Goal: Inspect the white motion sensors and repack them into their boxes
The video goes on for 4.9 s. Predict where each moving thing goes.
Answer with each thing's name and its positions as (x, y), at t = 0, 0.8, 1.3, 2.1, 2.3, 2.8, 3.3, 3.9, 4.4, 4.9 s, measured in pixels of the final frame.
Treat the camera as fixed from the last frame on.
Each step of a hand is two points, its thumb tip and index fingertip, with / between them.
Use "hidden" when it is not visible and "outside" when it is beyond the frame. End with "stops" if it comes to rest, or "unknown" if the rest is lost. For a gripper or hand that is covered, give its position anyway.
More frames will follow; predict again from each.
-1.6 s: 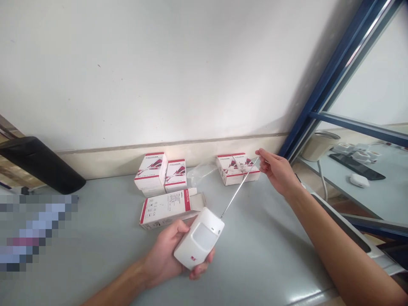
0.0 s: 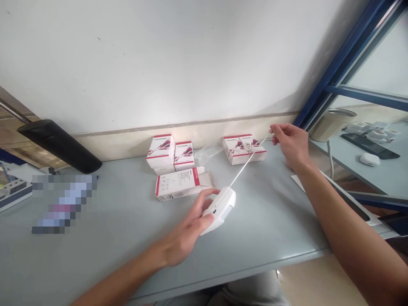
white motion sensor with antenna: (219, 210) (206, 204) (200, 196) (189, 191) (201, 203) (195, 196) (189, 189) (184, 184) (219, 183) (216, 188)
clear plastic bag: (208, 156) (208, 156) (208, 156) (224, 144) (222, 153) (212, 156) (206, 154) (195, 156) (227, 169) (216, 181)
left hand: (213, 212)/(219, 195) (198, 198)/(215, 193) (186, 188)/(204, 183) (181, 184)/(203, 185) (191, 194)/(212, 197) (186, 191)/(207, 192) (180, 185)/(199, 182) (182, 174)/(191, 180) (213, 197)/(214, 183) (216, 203)/(212, 183)
right hand: (271, 125)/(271, 131) (237, 151)/(239, 159) (223, 171)/(221, 175) (239, 131)/(226, 135) (232, 139)/(221, 142) (226, 147)/(214, 152) (220, 152)/(213, 164) (204, 191)/(197, 189) (218, 196)/(217, 189) (228, 207)/(221, 197)

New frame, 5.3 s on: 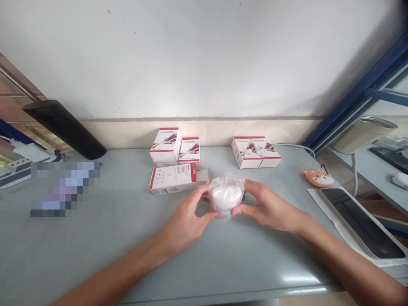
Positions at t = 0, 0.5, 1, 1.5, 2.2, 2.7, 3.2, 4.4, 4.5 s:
white motion sensor with antenna: (225, 196) (224, 198) (205, 183) (219, 191) (215, 199) (210, 185) (224, 198) (232, 161) (229, 160)
clear plastic bag: (226, 191) (225, 194) (211, 186) (221, 188) (217, 199) (208, 185) (224, 195) (235, 156) (230, 156)
red and white detector box: (175, 178) (175, 178) (175, 178) (175, 178) (175, 178) (175, 178) (175, 178) (220, 191) (217, 190)
left hand: (221, 210)/(217, 192) (230, 214)/(221, 199) (203, 184)/(201, 166) (207, 200)/(207, 177) (215, 197)/(215, 181) (194, 190)/(213, 187) (221, 167)/(213, 205) (224, 190)/(211, 157) (227, 188)/(204, 154)
right hand: (229, 214)/(223, 202) (223, 218)/(220, 207) (240, 183)/(237, 185) (239, 178)/(238, 179) (238, 178)/(237, 189) (235, 181)/(233, 191) (224, 225)/(227, 183) (228, 178)/(243, 144) (228, 182)/(240, 146)

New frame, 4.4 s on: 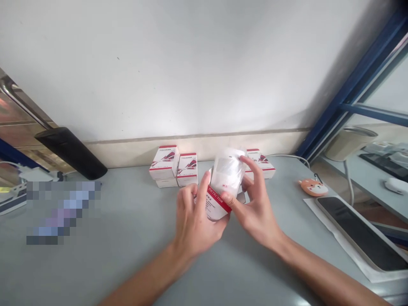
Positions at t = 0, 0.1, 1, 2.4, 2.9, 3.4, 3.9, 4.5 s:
white motion sensor with antenna: (226, 177) (223, 176) (210, 181) hidden hidden (214, 203) (215, 205) (216, 207)
clear plastic bag: (228, 173) (223, 173) (210, 174) hidden hidden (214, 201) (215, 203) (216, 205)
red and white detector box: (216, 207) (213, 205) hidden (213, 210) (217, 212) (213, 216) (208, 212) (212, 213)
small packet of screws: hidden hidden hidden hidden hidden (239, 168) (234, 177) (222, 198)
right hand: (223, 194)/(235, 161) (223, 198)/(232, 163) (221, 206)/(220, 199) (229, 199)/(226, 179) (238, 185)/(233, 182) (250, 166)/(246, 170) (220, 204)/(216, 209) (237, 202)/(233, 208)

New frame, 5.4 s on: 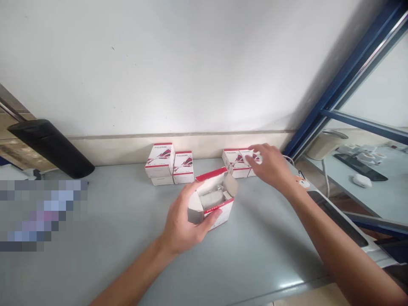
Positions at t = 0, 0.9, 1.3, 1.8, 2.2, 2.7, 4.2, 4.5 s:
red and white detector box: (215, 204) (211, 209) (216, 205) (218, 204) (218, 205) (207, 196) (182, 157) (182, 157)
red and white detector box: (235, 162) (235, 162) (235, 162) (235, 162) (235, 162) (235, 162) (215, 176) (203, 192)
white mounting bracket: (254, 158) (229, 181) (213, 196) (214, 192) hidden hidden hidden hidden
left hand: (215, 208)/(205, 184) (217, 213)/(202, 178) (213, 211)/(204, 177) (212, 209)/(200, 176) (210, 205)/(202, 189) (195, 189)/(195, 184) (202, 190)/(201, 175) (209, 198)/(197, 174)
right hand: (247, 157)/(248, 154) (230, 199)/(204, 212) (231, 186)/(230, 184) (230, 180)/(224, 178) (230, 190)/(224, 187) (213, 212)/(215, 180) (218, 185)/(218, 171) (220, 185)/(208, 171)

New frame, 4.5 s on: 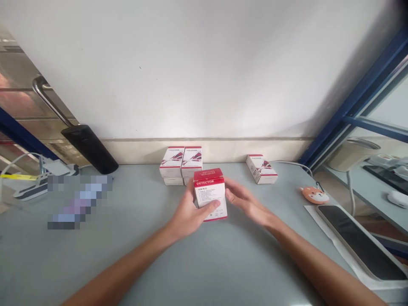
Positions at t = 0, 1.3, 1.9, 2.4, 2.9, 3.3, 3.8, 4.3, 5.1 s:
red and white detector box: (210, 195) hidden (206, 208) (212, 191) (227, 184) (220, 179) stops
white motion sensor with antenna: hidden hidden hidden (230, 185) (273, 159) (237, 184) (227, 200) (217, 214) (209, 206)
clear plastic bag: hidden hidden hidden (231, 184) (274, 158) (237, 180) (230, 194) (250, 168) (247, 168)
right hand: (227, 190)/(217, 175) (226, 220)/(222, 217) (217, 194)/(217, 196) (248, 172)/(247, 174) (294, 151)/(294, 157) (258, 161)/(252, 164) (241, 172)/(239, 177) (251, 144)/(248, 149) (226, 180)/(220, 192)

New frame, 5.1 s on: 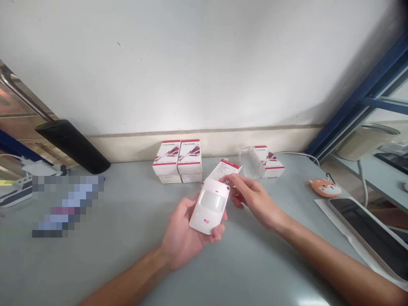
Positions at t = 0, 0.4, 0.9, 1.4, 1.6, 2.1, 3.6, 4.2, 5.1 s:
white motion sensor with antenna: (210, 207) (219, 214) (216, 212) (209, 209) (209, 209) (209, 212) (204, 211) (203, 207) (203, 201)
left hand: (202, 199)/(221, 201) (209, 203)/(230, 215) (207, 198)/(224, 205) (202, 196)/(218, 206) (200, 198)/(217, 205) (199, 200)/(221, 201) (198, 195)/(217, 202) (196, 195)/(214, 207) (197, 192)/(214, 200)
right hand: (229, 177)/(222, 190) (259, 152)/(254, 164) (297, 132)/(295, 145) (294, 136)/(289, 145) (296, 135)/(290, 147) (293, 136)/(284, 138) (285, 140)/(282, 146) (228, 186)/(227, 192) (258, 176)/(253, 168)

